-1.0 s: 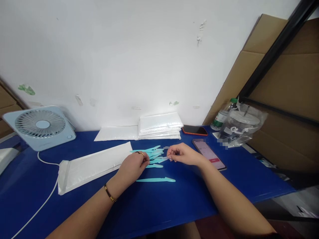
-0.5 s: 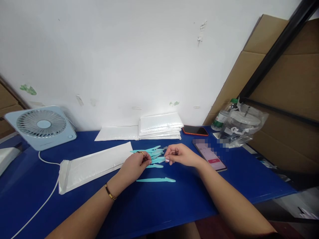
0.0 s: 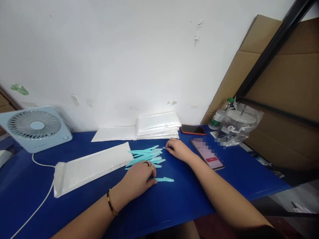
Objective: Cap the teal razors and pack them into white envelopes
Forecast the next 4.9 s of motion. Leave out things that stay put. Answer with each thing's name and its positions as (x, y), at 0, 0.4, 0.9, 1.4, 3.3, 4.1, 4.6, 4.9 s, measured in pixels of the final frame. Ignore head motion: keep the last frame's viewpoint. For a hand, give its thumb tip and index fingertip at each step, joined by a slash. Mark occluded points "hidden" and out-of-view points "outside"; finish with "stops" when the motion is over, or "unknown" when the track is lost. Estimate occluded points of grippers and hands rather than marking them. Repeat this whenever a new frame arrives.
white padded envelope: (93, 167) (93, 167) (93, 167) (93, 167) (93, 167) (93, 167) (115, 153) (125, 139)
bunch of teal razors: (149, 156) (149, 156) (149, 156) (151, 158) (158, 161) (177, 148) (175, 148) (168, 152)
teal razor: (157, 179) (147, 154) (151, 156) hidden hidden hidden hidden hidden
clear plastic razor cap: (165, 147) (167, 148) (162, 155) hidden hidden hidden hidden hidden
left hand: (157, 182)/(156, 178) (145, 157)/(144, 160) (147, 156)/(146, 160) (147, 167)/(147, 152) (166, 176)/(163, 172) (147, 169)/(143, 148) (116, 137)/(115, 136) (116, 135)/(115, 131)
right hand: (169, 148)/(167, 148) (170, 146)/(169, 148) (162, 155)/(161, 154) (157, 172)/(152, 146) (147, 166)/(149, 161) (165, 142)/(166, 142) (162, 143)/(164, 144) (157, 149)/(159, 144)

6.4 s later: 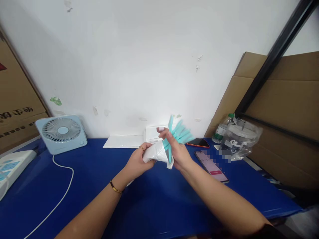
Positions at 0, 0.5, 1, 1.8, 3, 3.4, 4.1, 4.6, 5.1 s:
white padded envelope: (151, 155) (147, 159) (152, 161) (134, 164) (145, 160) (143, 170) (164, 129) stops
white padded envelope: (124, 141) (124, 141) (124, 141) (124, 141) (124, 141) (124, 141) (125, 140) (129, 166) (137, 172)
bunch of teal razors: (175, 138) (166, 121) (177, 149) (159, 144) hidden hidden hidden hidden hidden
left hand: (157, 160)/(155, 149) (156, 159)/(152, 146) (159, 170)/(156, 148) (151, 158)/(153, 152) (140, 162)/(125, 141) (139, 172)/(136, 155) (124, 145)/(127, 144) (126, 177)/(130, 172) (136, 180)/(141, 160)
right hand: (168, 132)/(162, 137) (156, 111)/(156, 118) (173, 141)/(167, 146) (151, 151)/(153, 136) (161, 161)/(160, 141) (155, 169)/(155, 170) (183, 125)/(187, 125) (166, 156)/(165, 152) (155, 162)/(157, 155)

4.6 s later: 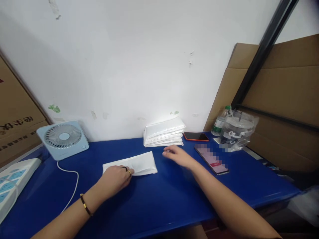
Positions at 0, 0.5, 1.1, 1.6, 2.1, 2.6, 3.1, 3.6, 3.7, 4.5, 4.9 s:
white padded envelope: (131, 165) (138, 170) (145, 159) (126, 159) (89, 147) (111, 156) stops
bunch of teal razors: hidden hidden hidden (165, 169) (160, 171) (160, 171) (164, 174) (161, 176) stops
teal razor: hidden hidden hidden hidden (145, 187) (145, 187) (171, 192) (163, 189) stops
left hand: (129, 176)/(133, 172) (139, 178)/(143, 158) (132, 162)/(143, 154) (106, 156)/(122, 149) (75, 143)/(82, 130) (137, 192)/(144, 158) (170, 187)/(169, 162) (150, 159)/(149, 160) (150, 157)/(150, 160) (153, 162)/(153, 161) (151, 155)/(150, 157)
right hand: (166, 153)/(165, 149) (156, 159)/(157, 153) (168, 147)/(167, 148) (167, 147)/(164, 152) (166, 150)/(164, 154) (186, 170)/(175, 155) (177, 171)/(169, 164) (167, 162)/(166, 159) (166, 161)/(165, 159) (170, 164)/(169, 163) (169, 157)/(168, 157)

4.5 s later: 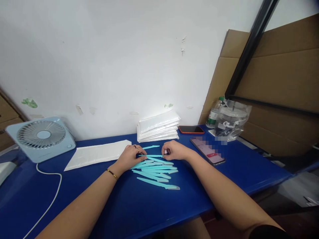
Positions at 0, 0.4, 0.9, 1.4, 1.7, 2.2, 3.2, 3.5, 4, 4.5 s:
left hand: (147, 157)/(147, 156) (145, 150)/(144, 152) (148, 156)/(148, 153) (144, 149)/(143, 151) (141, 153)/(139, 149) (137, 160)/(136, 163) (145, 159)/(142, 162) (148, 150)/(145, 153) (148, 155)/(148, 152) (147, 154)/(147, 155)
right hand: (165, 158)/(164, 157) (164, 151)/(163, 151) (168, 160)/(166, 156) (165, 150)/(165, 150) (167, 147)/(166, 144) (166, 149)/(164, 146) (157, 154)/(156, 153) (161, 149)/(160, 150) (161, 163)/(161, 160) (163, 151)/(164, 150)

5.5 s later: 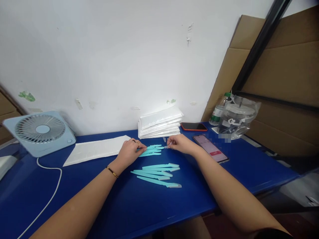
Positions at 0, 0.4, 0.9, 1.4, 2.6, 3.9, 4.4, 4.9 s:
teal razor: (159, 182) (159, 182) (159, 182) (159, 182) (159, 182) (159, 182) (157, 161) (145, 144)
left hand: (147, 149)/(147, 149) (148, 152)/(150, 147) (154, 153)/(154, 154) (150, 154)/(152, 147) (153, 162)/(151, 165) (148, 153)/(146, 153) (153, 163)/(151, 166) (144, 145)/(144, 149)
right hand: (169, 147)/(168, 147) (174, 167)/(173, 163) (165, 154)/(165, 152) (171, 154)/(170, 151) (165, 158)/(165, 157) (166, 147)/(166, 146) (166, 144)/(163, 146) (172, 134)/(169, 131)

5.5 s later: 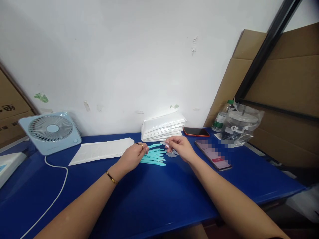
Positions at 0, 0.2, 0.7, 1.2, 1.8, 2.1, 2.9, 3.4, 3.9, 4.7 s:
bunch of teal razors: (154, 157) (154, 157) (157, 157) (162, 165) (155, 167) stops
teal razor: hidden hidden hidden hidden (159, 156) (153, 147) (153, 147) (156, 147) hidden hidden
teal razor: hidden hidden hidden hidden hidden hidden hidden (157, 158) (153, 147) (155, 148)
left hand: (148, 147)/(147, 155) (150, 149)/(149, 157) (155, 164)/(157, 152) (159, 172)/(161, 168) (155, 156)/(155, 159) (150, 149)/(150, 155) (151, 152)/(149, 146) (150, 158)/(149, 161) (148, 150)/(146, 153) (147, 150)/(146, 153)
right hand: (167, 141)/(166, 143) (162, 145)/(161, 147) (175, 137)/(174, 136) (166, 147)/(164, 146) (171, 150)/(169, 150) (171, 144)/(168, 144) (163, 147)/(162, 145) (173, 152)/(173, 151) (171, 142)/(170, 142) (168, 143)/(170, 145)

